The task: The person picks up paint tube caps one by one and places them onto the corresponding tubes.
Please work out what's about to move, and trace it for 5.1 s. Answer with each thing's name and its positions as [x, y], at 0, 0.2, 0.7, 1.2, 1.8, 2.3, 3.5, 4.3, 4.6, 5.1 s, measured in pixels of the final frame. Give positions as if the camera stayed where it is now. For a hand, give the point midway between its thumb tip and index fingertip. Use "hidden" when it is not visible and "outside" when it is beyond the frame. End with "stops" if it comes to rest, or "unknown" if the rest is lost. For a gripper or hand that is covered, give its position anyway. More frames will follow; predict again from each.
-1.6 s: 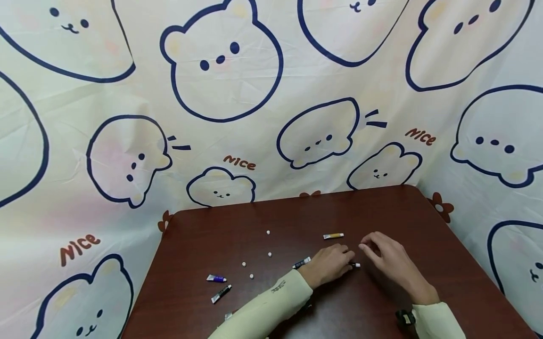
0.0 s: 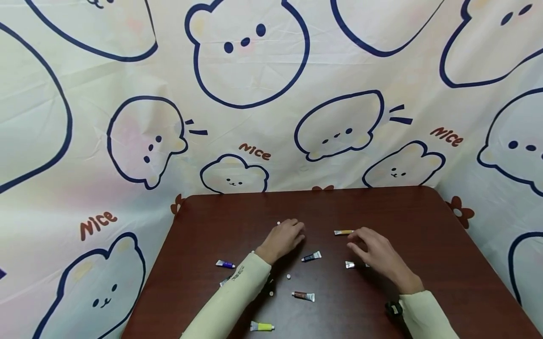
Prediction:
left hand: [298, 235] [291, 234] [276, 235] [266, 240] [257, 248] [251, 257] [245, 252] [255, 251] [260, 250] [266, 253]
right hand: [343, 243] [338, 242] [325, 244] [311, 247] [302, 255] [297, 258] [299, 260] [296, 257] stops

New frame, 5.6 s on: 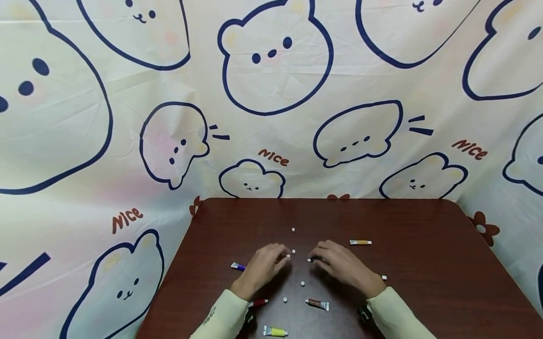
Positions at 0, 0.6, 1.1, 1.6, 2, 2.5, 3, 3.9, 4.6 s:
small white cap: [288, 255] [291, 258] [295, 261] [299, 262] stops
left hand: [284, 258] [287, 260] [291, 262] [294, 263] [297, 264] [296, 262] stops

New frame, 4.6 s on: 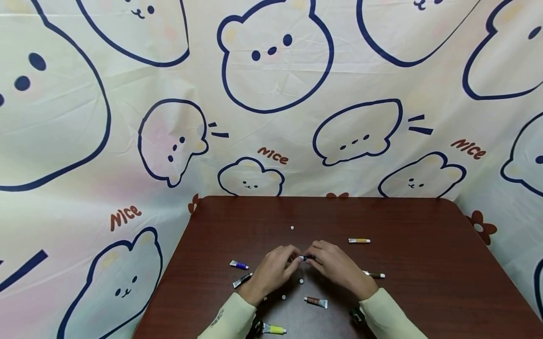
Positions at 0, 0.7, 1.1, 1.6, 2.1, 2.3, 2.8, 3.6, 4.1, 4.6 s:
dark blue paint tube: [306, 258] [306, 259] [307, 261] [312, 258] [326, 253] [333, 251] [342, 253] [353, 256] stops
small white cap: [301, 258] [302, 259] [303, 261] [306, 258] [320, 253] [327, 251] [337, 253] [347, 256] stops
left hand: [296, 258] [297, 260] [298, 261] [296, 260] [286, 258] [282, 259] [269, 258] [243, 262] [238, 265] [237, 266]
right hand: [300, 260] [301, 261] [301, 262] [304, 260] [320, 256] [326, 253] [336, 255] [346, 257] stops

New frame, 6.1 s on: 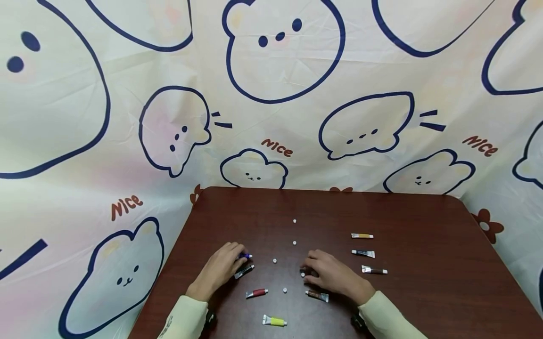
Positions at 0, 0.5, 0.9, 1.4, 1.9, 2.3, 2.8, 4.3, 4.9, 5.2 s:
purple paint tube: [244, 255] [246, 255] [248, 256] [256, 255] [265, 255] [270, 257] [278, 259] [286, 261] [290, 259] [290, 258]
small white cap: [303, 275] [303, 274] [300, 275] [301, 271] [298, 265] [298, 260] [297, 257] stops
left hand: [241, 258] [243, 258] [245, 259] [251, 258] [260, 258] [266, 258] [274, 261] [282, 262] [284, 260] [285, 259]
right hand: [297, 275] [295, 278] [295, 277] [294, 271] [292, 266] [290, 262] [291, 259] stops

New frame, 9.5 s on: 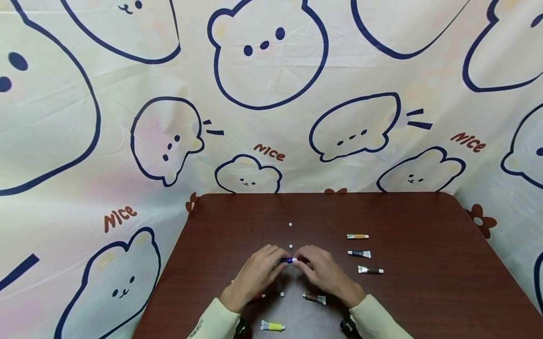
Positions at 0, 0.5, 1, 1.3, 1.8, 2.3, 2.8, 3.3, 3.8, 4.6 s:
purple paint tube: [287, 260] [287, 260] [279, 256] [273, 256] [260, 254] [251, 254] [246, 251] stops
small white cap: [294, 260] [294, 260] [286, 255] [280, 255] [267, 254] [257, 252] [252, 251] stops
left hand: [284, 262] [283, 262] [275, 258] [269, 258] [256, 257] [246, 255] [241, 253] stops
right hand: [287, 261] [288, 263] [292, 256] [296, 249] [297, 246] [295, 242] [292, 230] [291, 223] [288, 221] [282, 226]

